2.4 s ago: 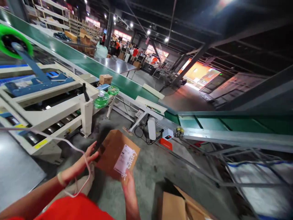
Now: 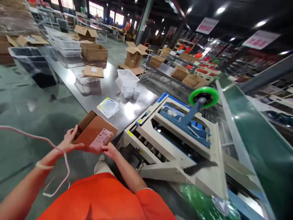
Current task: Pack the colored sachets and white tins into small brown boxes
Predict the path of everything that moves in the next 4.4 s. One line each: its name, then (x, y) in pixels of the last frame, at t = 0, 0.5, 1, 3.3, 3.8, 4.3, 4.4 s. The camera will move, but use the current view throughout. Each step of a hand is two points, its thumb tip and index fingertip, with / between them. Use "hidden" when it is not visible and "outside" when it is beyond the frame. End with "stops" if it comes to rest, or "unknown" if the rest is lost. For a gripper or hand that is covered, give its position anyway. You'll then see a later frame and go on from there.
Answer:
small brown cardboard box: (94, 133) (92, 94) (95, 92) (103, 89) (100, 92) (103, 95) (104, 95)
green and white sachet: (108, 108) (108, 108) (108, 108) (108, 108) (108, 108) (111, 106) (115, 109)
plastic-wrapped white tin: (127, 93) (127, 93) (127, 93) hidden (104, 105) stops
small white vial: hidden hidden hidden (81, 74) (102, 81) hidden hidden
left hand: (84, 141)/(79, 125) (83, 99)/(83, 87) (89, 94)/(93, 86) (93, 93)/(98, 87) (92, 93)/(98, 90) (96, 95)/(102, 92) (96, 95)/(102, 92)
right hand: (100, 147)/(101, 140) (89, 99)/(90, 100) (118, 90)/(119, 91) (82, 77)/(81, 78) (102, 82)/(101, 81) (116, 96)/(117, 96) (120, 103)/(123, 104)

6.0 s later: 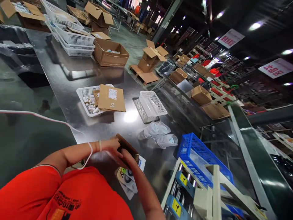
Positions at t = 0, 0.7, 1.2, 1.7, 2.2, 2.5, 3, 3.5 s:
small brown cardboard box: (127, 149) (127, 154) (125, 153) (124, 147) (121, 153) (122, 159) (133, 170) (147, 166)
green and black sachet: (128, 180) (140, 169) (127, 133) (125, 130) stops
silvery printed sachet: hidden (142, 178) (134, 137) (132, 141) stops
left hand: (121, 155)/(117, 150) (119, 155)/(117, 152) (117, 163)/(115, 154) (119, 157)/(118, 150) (119, 153)/(125, 144) (112, 164)/(126, 150) (120, 172)/(134, 159) (138, 168)/(145, 153)

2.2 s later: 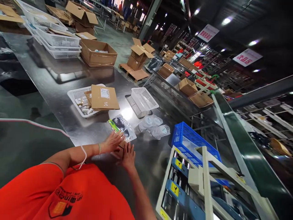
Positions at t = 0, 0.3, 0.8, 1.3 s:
small brown cardboard box: (120, 149) (121, 155) (132, 163) (145, 157)
left hand: (118, 149)/(123, 139) (112, 160)/(124, 145) (120, 166)/(132, 152) (137, 160)/(142, 146)
right hand: (120, 159)/(125, 143) (125, 164)/(127, 150) unknown

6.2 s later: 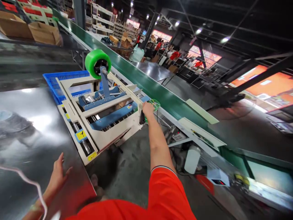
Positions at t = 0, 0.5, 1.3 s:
left hand: (70, 165)/(62, 153) (65, 167)/(55, 153) outside/(1, 215)
right hand: (143, 103)/(144, 105) (143, 104)/(143, 105) (75, 167)/(72, 166)

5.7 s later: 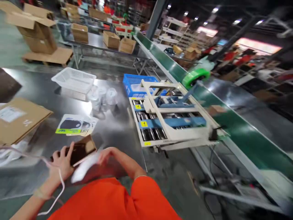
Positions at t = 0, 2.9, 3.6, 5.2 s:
small brown cardboard box: (81, 150) (79, 155) (87, 156) (81, 152)
green and black sachet: (73, 125) (73, 125) (74, 128) (77, 154)
left hand: (72, 162)/(71, 143) (76, 167)/(72, 157) (84, 166)/(77, 155) (62, 154)/(58, 154)

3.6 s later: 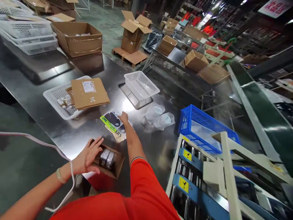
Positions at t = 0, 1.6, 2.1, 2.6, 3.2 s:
small brown cardboard box: (108, 161) (107, 153) (109, 151) (111, 148) (111, 154)
green and black sachet: (113, 122) (103, 153) (107, 156) hidden hidden
left hand: (100, 168)/(101, 152) (96, 144)/(93, 139) (106, 164)/(107, 157) (108, 153)/(105, 148) (102, 163)/(106, 140)
right hand: (118, 117)/(121, 115) (106, 159)/(106, 164) (107, 153)/(107, 153) (117, 148)/(118, 149) (114, 166)/(120, 147)

